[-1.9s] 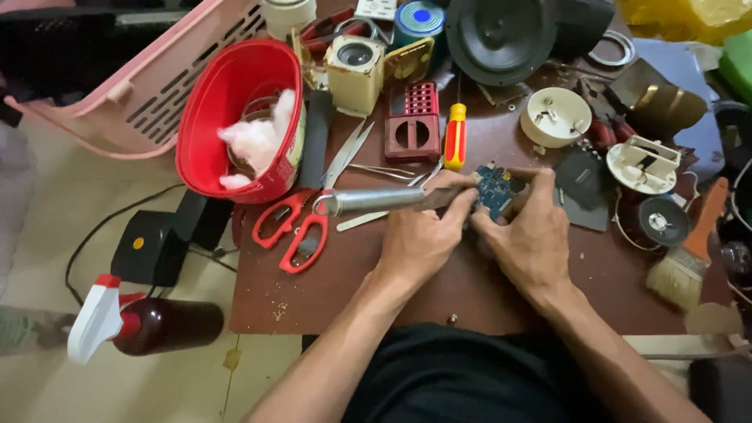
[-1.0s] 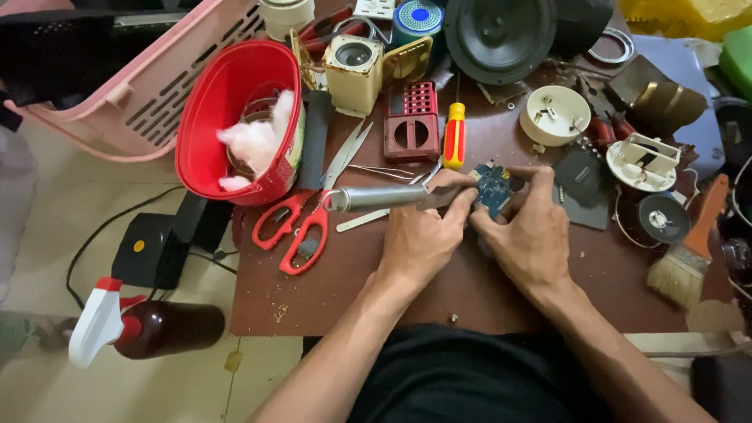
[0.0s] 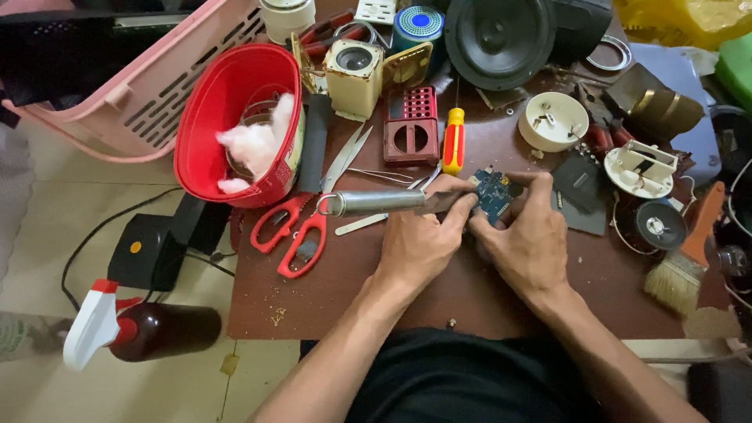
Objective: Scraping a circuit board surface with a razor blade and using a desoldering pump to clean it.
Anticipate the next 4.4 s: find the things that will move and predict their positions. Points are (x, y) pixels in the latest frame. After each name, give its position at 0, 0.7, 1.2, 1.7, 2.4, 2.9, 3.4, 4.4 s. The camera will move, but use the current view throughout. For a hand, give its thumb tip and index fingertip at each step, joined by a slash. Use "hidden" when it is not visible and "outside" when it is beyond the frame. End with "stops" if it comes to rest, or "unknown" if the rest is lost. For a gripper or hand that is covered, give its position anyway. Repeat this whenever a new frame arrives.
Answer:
knife with silver metal handle: (396, 201) (396, 203) (412, 222) (403, 211) stops

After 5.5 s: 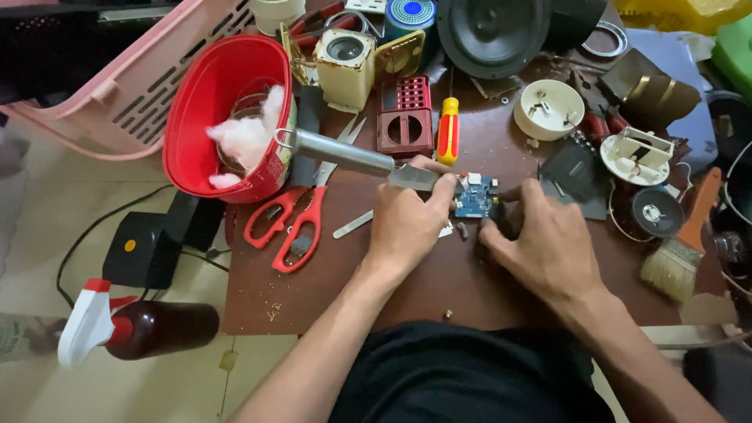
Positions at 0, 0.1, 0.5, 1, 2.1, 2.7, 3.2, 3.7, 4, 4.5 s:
knife with silver metal handle: (367, 160) (363, 159) (368, 160) (376, 165) (387, 171) (383, 168) stops
right hand: (483, 224)/(506, 202) (487, 223)/(508, 186) (472, 220)/(482, 173) (472, 221)/(480, 175) (470, 221)/(479, 177) (471, 224)/(473, 169) (468, 222)/(472, 173) (469, 223)/(472, 174) (465, 222)/(472, 176) (469, 222)/(468, 179)

